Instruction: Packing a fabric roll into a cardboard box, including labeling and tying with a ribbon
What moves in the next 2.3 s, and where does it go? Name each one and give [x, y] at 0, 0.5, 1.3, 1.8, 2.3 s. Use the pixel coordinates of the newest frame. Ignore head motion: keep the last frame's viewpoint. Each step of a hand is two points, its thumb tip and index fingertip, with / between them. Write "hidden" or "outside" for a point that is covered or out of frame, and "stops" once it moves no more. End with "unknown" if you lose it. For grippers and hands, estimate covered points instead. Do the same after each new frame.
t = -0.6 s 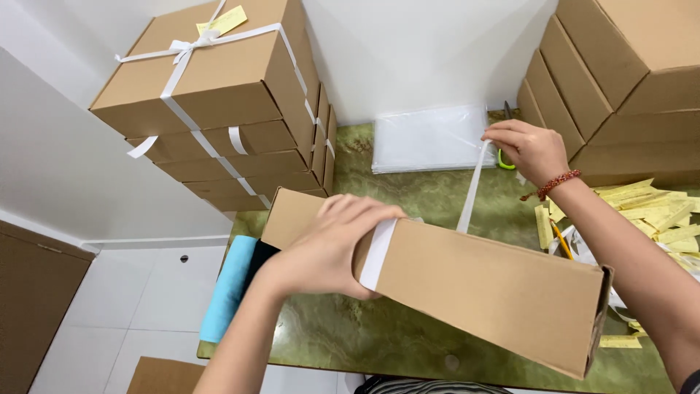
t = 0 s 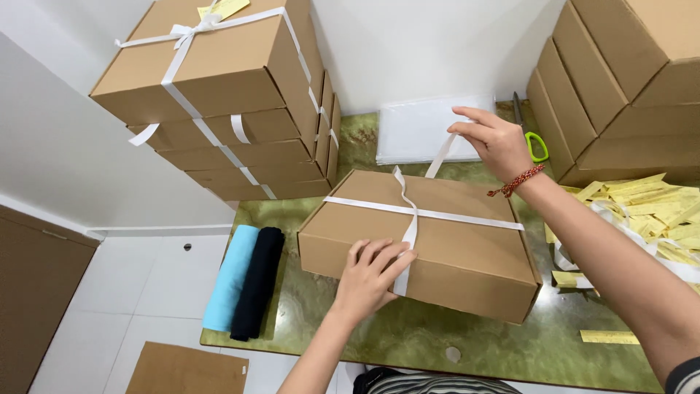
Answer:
brown cardboard box: [418, 239] [439, 229] stops
white ribbon: [417, 212] [433, 226] [440, 229] [441, 229] [440, 222]
left hand: [392, 292]/[416, 254] [432, 293]/[449, 282] [441, 282]/[443, 260] [444, 264]/[445, 250] [442, 258]/[445, 243]
right hand: [462, 127]/[452, 128] [454, 193]/[444, 193] [448, 293]/[439, 296] [429, 207]/[431, 211] [422, 111]/[419, 119]

